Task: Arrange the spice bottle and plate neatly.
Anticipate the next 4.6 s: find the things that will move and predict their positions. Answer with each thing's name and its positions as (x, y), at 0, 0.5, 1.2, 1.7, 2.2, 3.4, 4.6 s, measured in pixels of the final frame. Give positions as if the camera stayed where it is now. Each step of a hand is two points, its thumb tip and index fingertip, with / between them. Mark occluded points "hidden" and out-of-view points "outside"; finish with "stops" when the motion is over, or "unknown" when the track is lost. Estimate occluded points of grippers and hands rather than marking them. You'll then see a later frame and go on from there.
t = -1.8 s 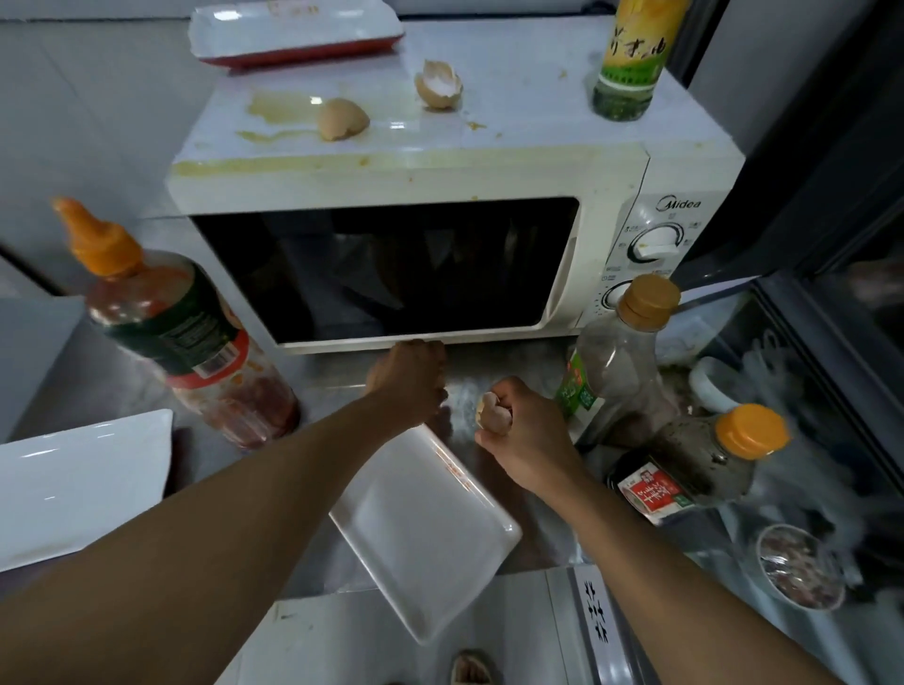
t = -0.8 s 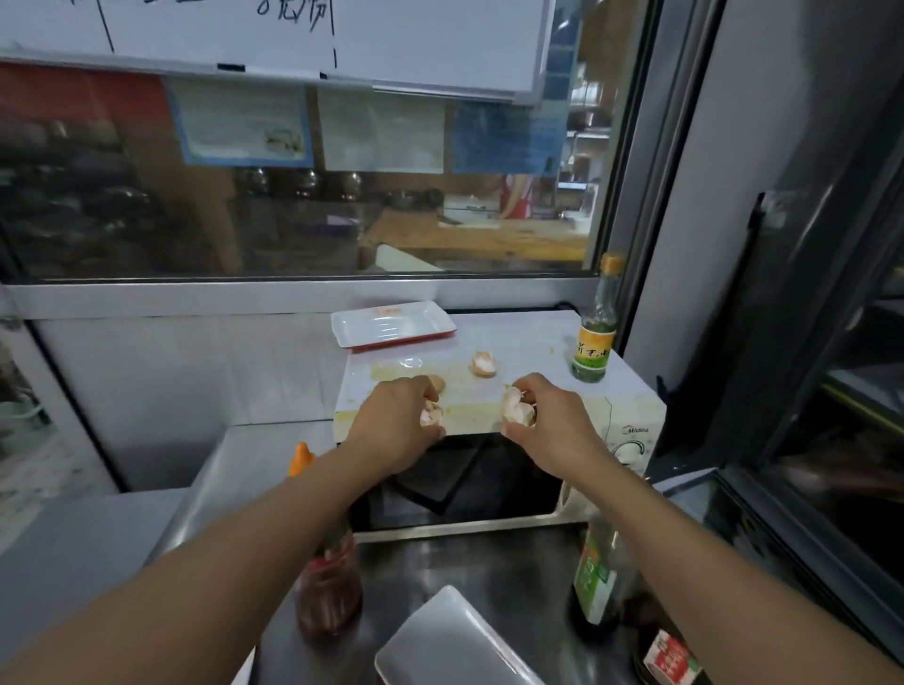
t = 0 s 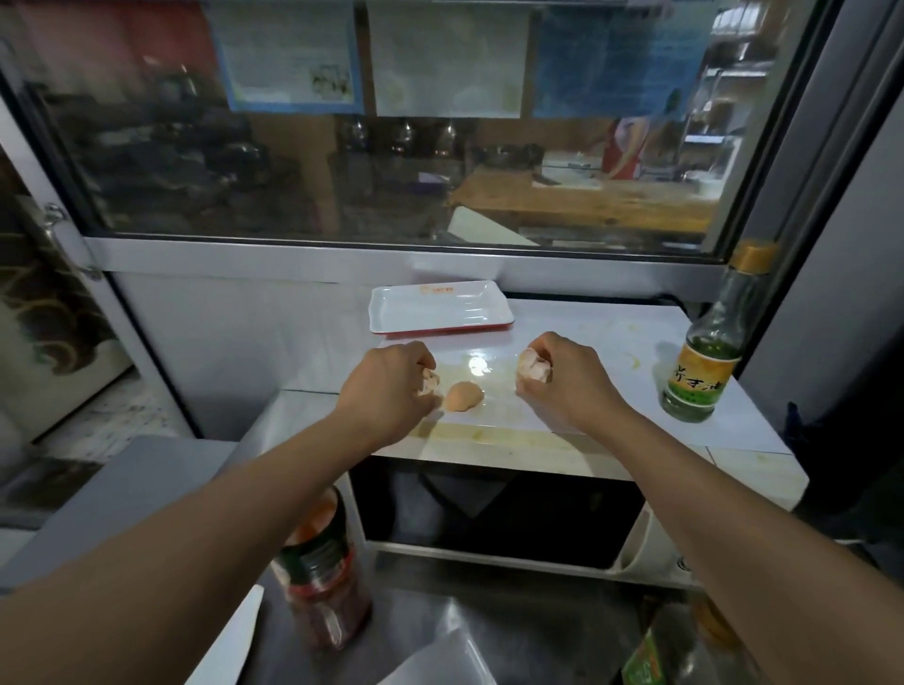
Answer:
crushed eggshell pieces: (429, 381) (445, 382) (464, 376) (448, 377) (439, 392) (406, 390) (431, 389)
broken eggshell halves: (534, 367) (531, 367) (542, 362) (543, 374) (552, 387) hidden (541, 403)
brown eggshell half: (463, 397) (463, 397) (463, 397) (463, 397) (463, 397) (463, 397) (525, 357)
left hand: (440, 390)/(431, 359) (456, 392)/(447, 361) (483, 388)/(466, 356) (467, 389)/(450, 357) (457, 406)/(441, 368) (423, 401)/(410, 365) (449, 403)/(439, 367)
right hand: (520, 380)/(529, 362) (519, 378)/(526, 361) (525, 369)/(534, 352) (529, 384)/(535, 359) (539, 403)/(546, 359) (475, 401)/(467, 358) (520, 366)/(517, 341)

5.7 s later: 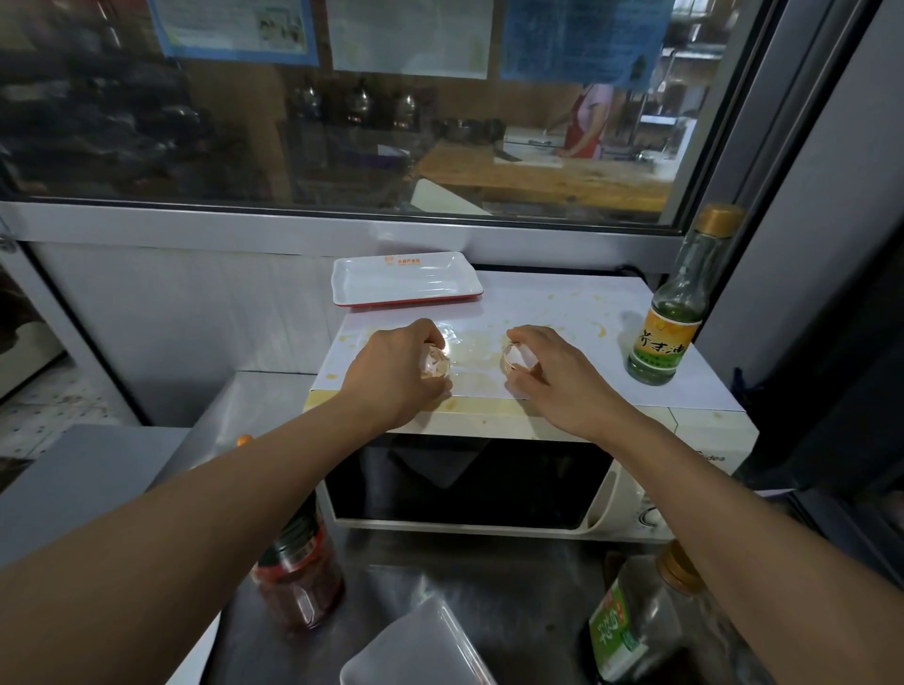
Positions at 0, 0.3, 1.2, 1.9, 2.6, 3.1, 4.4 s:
crushed eggshell pieces: (435, 363) (437, 361) (454, 365) outside hidden hidden hidden
broken eggshell halves: (517, 362) (523, 361) (556, 363) outside hidden hidden hidden
left hand: (453, 377)/(440, 344) (455, 377)/(442, 342) (476, 386)/(465, 339) outside unknown
right hand: (508, 372)/(504, 332) (513, 377)/(509, 334) (537, 377)/(541, 320) outside unknown

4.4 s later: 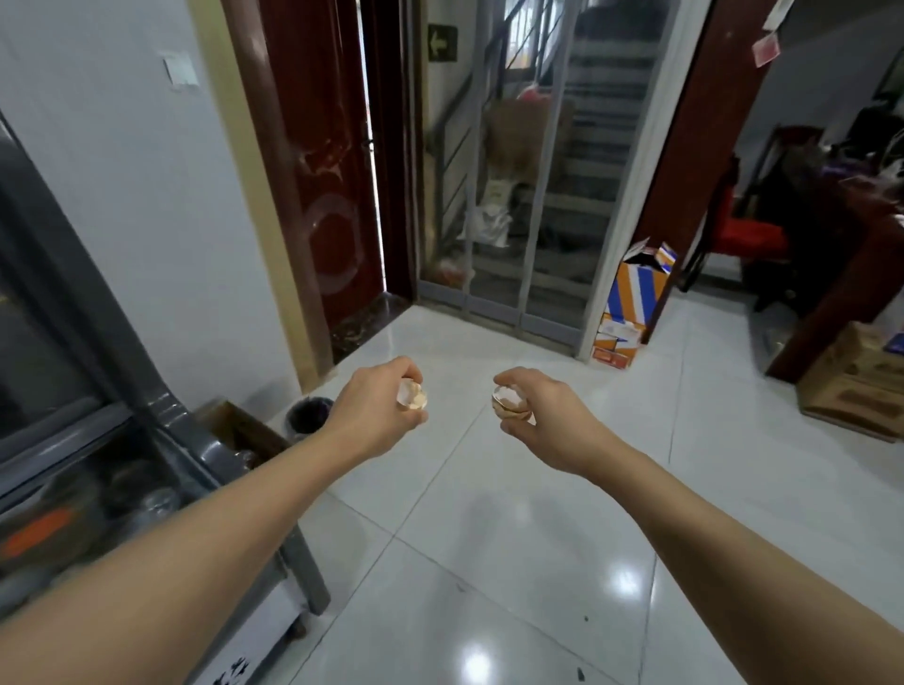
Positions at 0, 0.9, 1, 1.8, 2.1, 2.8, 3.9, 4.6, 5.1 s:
crushed eggshell pieces: (411, 394) (405, 256) (399, 250) (341, 240) (301, 246) (280, 283) (322, 386) (315, 427) (320, 403)
broken eggshell halves: (511, 404) (464, 250) (458, 244) (381, 218) (332, 224) (282, 265) (310, 370) (308, 416) (319, 400)
left hand: (433, 402)/(424, 377) (418, 255)/(411, 245) (411, 247)/(404, 238) (348, 236)/(339, 232) (309, 244)/(300, 240) (286, 279)/(273, 282) (323, 381)/(316, 387) (317, 426)/(307, 430) (323, 406)/(309, 411)
right hand: (502, 412)/(494, 370) (461, 259)/(451, 243) (453, 250)/(444, 236) (381, 228)/(366, 222) (335, 233)/(321, 229) (288, 273)/(273, 273) (314, 374)/(301, 377) (313, 420)/(299, 425) (319, 397)/(301, 403)

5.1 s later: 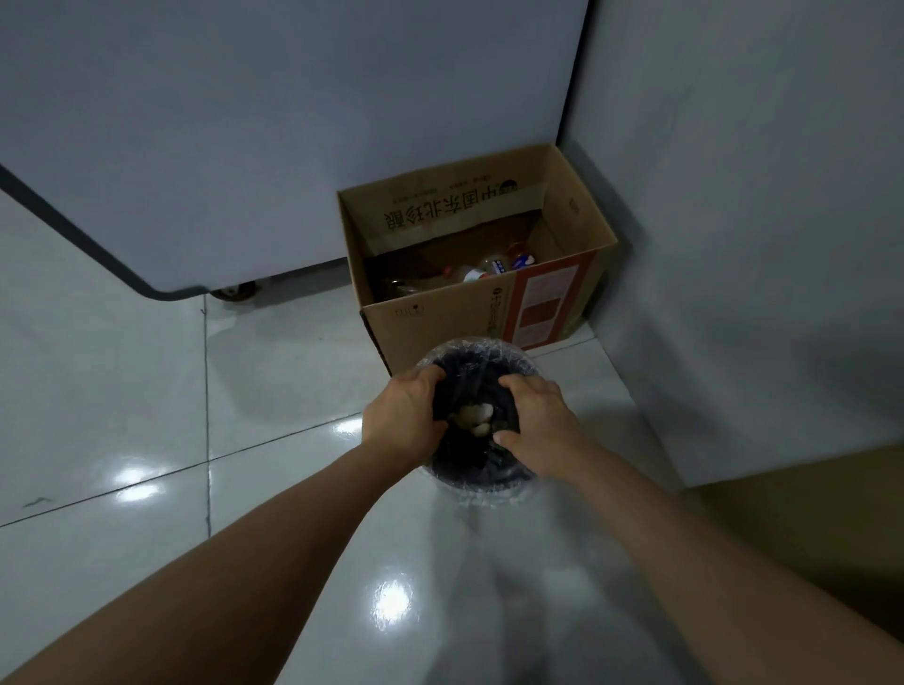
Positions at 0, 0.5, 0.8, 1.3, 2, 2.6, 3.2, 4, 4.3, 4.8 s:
left hand: (445, 419)/(441, 371) (230, 271)/(228, 151) unknown
right hand: (495, 428)/(501, 373) (393, 346)/(396, 204) unknown

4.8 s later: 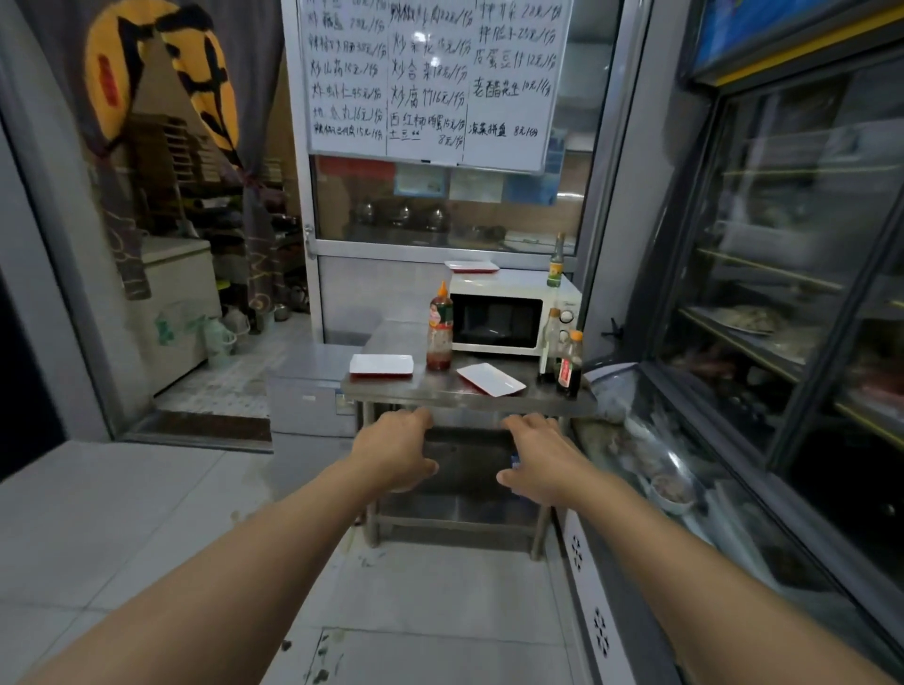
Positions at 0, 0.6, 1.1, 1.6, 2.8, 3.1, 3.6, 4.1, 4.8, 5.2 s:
green-label sauce bottle with gold cap: (549, 347) (549, 347) (549, 347) (549, 347) (552, 343) (552, 342) (548, 339) (523, 299) (438, 261) (368, 263)
red-label dark sauce bottle with orange cap: (571, 364) (571, 364) (571, 364) (571, 364) (574, 364) (575, 360) (572, 351) (556, 318) (477, 271) (417, 270)
left hand: (440, 459)/(435, 425) (438, 367)/(438, 341) (470, 337)/(469, 321) (507, 335)/(507, 322) (543, 355)/(546, 341) (549, 356)/(549, 341) (550, 351)/(544, 338) (528, 308)/(518, 298) (447, 268)/(432, 259) (380, 270)/(363, 261)
right hand: (498, 467)/(503, 417) (478, 370)/(491, 343) (500, 339)/(509, 323) (533, 335)/(542, 326) (565, 364)/(580, 355) (566, 359)/(580, 352) (564, 351)/(577, 342) (546, 315)/(560, 308) (467, 270)/(480, 261) (407, 267)/(421, 259)

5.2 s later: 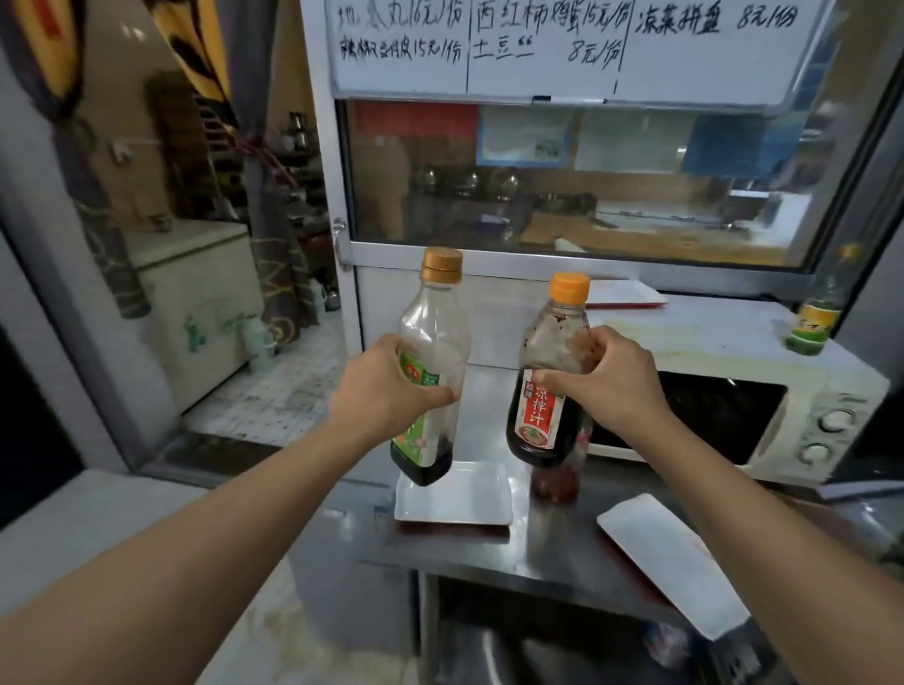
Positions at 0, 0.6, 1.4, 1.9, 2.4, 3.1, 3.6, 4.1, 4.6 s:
green-label sauce bottle with gold cap: (431, 367) (366, 353) (422, 296) (452, 299) (480, 315) (486, 320) (489, 321) (495, 321) (509, 327)
red-label dark sauce bottle with orange cap: (551, 373) (458, 350) (473, 313) (501, 323) (525, 332) (530, 342) (538, 347) (545, 342) (543, 340)
left hand: (460, 386)/(418, 351) (393, 369)/(365, 347) (438, 314)/(423, 301) (464, 313)/(454, 301) (491, 329)/(480, 318) (496, 334)/(485, 323) (498, 336)/(488, 324) (504, 336)/(493, 326) (520, 339)/(505, 329)
right hand: (531, 376)/(563, 344) (447, 350)/(476, 331) (469, 323)/(488, 309) (501, 334)/(520, 326) (527, 347)/(538, 335) (526, 362)/(547, 353) (519, 371)/(547, 373) (530, 368)/(554, 369) (532, 381)/(551, 374)

